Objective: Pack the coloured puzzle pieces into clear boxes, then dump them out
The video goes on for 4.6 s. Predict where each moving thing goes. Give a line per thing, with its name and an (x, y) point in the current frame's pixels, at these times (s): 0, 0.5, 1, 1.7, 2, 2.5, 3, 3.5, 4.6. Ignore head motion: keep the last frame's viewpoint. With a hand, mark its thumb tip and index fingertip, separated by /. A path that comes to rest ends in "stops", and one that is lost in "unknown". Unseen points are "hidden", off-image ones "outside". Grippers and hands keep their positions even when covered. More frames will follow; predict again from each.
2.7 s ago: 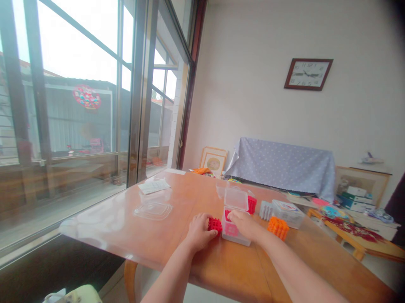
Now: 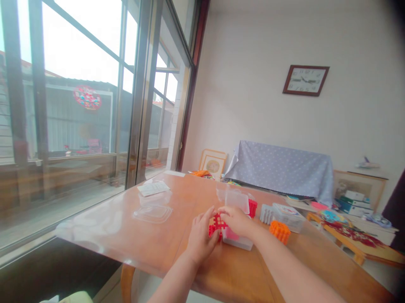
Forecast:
red puzzle piece: (219, 222) (234, 217) (231, 219) (231, 218) (232, 218) hidden hidden hidden hidden
red puzzle piece: hidden (215, 229) (215, 229) (215, 228) (215, 226) (219, 220) (244, 212) (247, 222) (245, 222)
left hand: (216, 232)/(214, 209) (214, 238)/(214, 219) (214, 239)/(213, 222) (212, 235)/(213, 219) (212, 234)/(212, 217) (216, 230)/(213, 210) (213, 230)/(213, 213) (213, 236)/(215, 223) (213, 237)/(215, 224)
right hand: (222, 216)/(216, 213) (240, 218)/(238, 215) (239, 222)/(233, 226) (237, 221)/(233, 220) (238, 220)/(234, 219) (229, 216)/(223, 206) (250, 212)/(244, 207) (255, 226)/(246, 219) (250, 226)/(244, 223)

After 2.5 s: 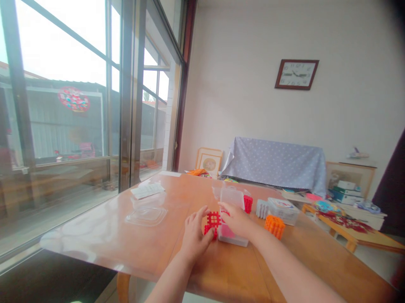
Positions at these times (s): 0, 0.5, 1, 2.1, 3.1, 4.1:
red puzzle piece: (213, 220) (238, 210) (242, 219) (239, 219) hidden hidden
red puzzle piece: hidden (211, 229) (211, 229) (211, 228) (211, 222) (243, 218)
left hand: (210, 230)/(207, 209) (208, 229)/(207, 212) (209, 235)/(210, 222) (209, 237)/(210, 223) (209, 230)/(207, 212) (207, 230)/(208, 216)
right hand: (223, 214)/(217, 205) (244, 209)/(239, 204) (250, 223)/(241, 217) (245, 223)/(239, 220) (242, 211)/(238, 206) (246, 218)/(242, 216)

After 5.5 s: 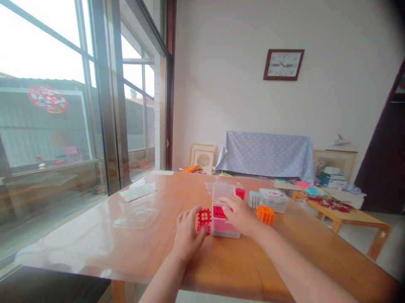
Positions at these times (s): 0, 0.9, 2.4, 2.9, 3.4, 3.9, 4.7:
red puzzle piece: (204, 217) (233, 209) (225, 211) (224, 212) (225, 212) hidden hidden
left hand: (201, 226)/(201, 209) (200, 228)/(200, 212) (201, 228)/(202, 219) (202, 233)/(204, 222) (200, 233)/(203, 224) stops
right hand: (226, 208)/(218, 201) (238, 209)/(235, 210) (231, 216)/(236, 218) (227, 213)/(232, 217) (230, 212)/(230, 216) (233, 214)/(238, 216) (235, 217)/(239, 219)

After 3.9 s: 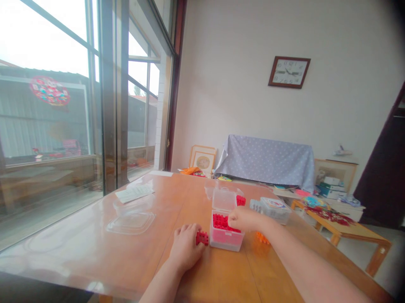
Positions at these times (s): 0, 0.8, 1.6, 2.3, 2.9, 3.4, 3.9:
right hand: (235, 225)/(240, 228) (237, 229)/(241, 231) (226, 228)/(230, 230) (241, 224)/(240, 227) (241, 226)/(240, 229) (240, 227)/(241, 232) (241, 225)/(241, 227)

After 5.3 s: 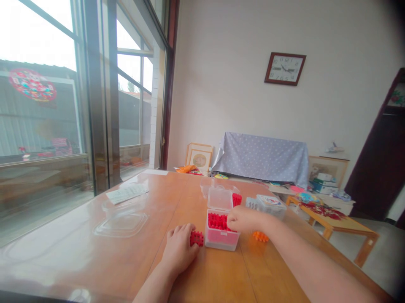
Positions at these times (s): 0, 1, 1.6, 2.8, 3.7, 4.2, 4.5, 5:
red puzzle piece: (197, 238) (204, 220) (228, 219) (228, 222) hidden hidden hidden hidden
left hand: (192, 245)/(195, 235) (192, 237)/(186, 216) (195, 240)/(196, 221) (195, 240)/(196, 223) (195, 241)/(197, 224) (197, 242)/(199, 225) (203, 238)/(203, 223) (221, 238)/(221, 228)
right hand: (235, 227)/(241, 228) (207, 220)/(202, 219) (232, 217)/(230, 220) (236, 227)/(238, 235) (231, 224)/(220, 223) (230, 211)/(228, 219) (242, 206)/(242, 216) (247, 212)/(248, 222)

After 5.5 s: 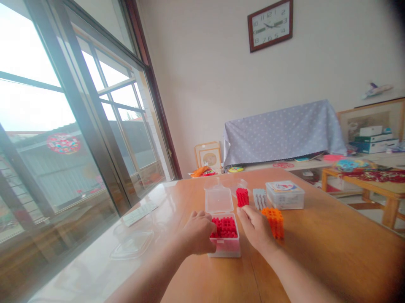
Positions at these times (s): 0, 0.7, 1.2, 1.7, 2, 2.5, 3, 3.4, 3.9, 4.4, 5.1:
left hand: (212, 247)/(209, 241) (223, 249)/(224, 231) (235, 254)/(225, 236) (235, 252)/(226, 242) (233, 249)/(228, 237) (199, 202)/(203, 204) (193, 197)/(209, 203) (209, 220)/(211, 211) (214, 233)/(217, 222) (213, 235)/(218, 226) (218, 246)/(217, 226)
right hand: (240, 212)/(245, 223) (239, 212)/(244, 224) (238, 212)/(244, 224) (238, 212)/(244, 224) (238, 211)/(245, 223) (237, 212)/(234, 215) (242, 206)/(233, 203) (231, 216)/(229, 215) (226, 234)/(221, 222) (228, 246)/(220, 223) (227, 245)/(220, 224)

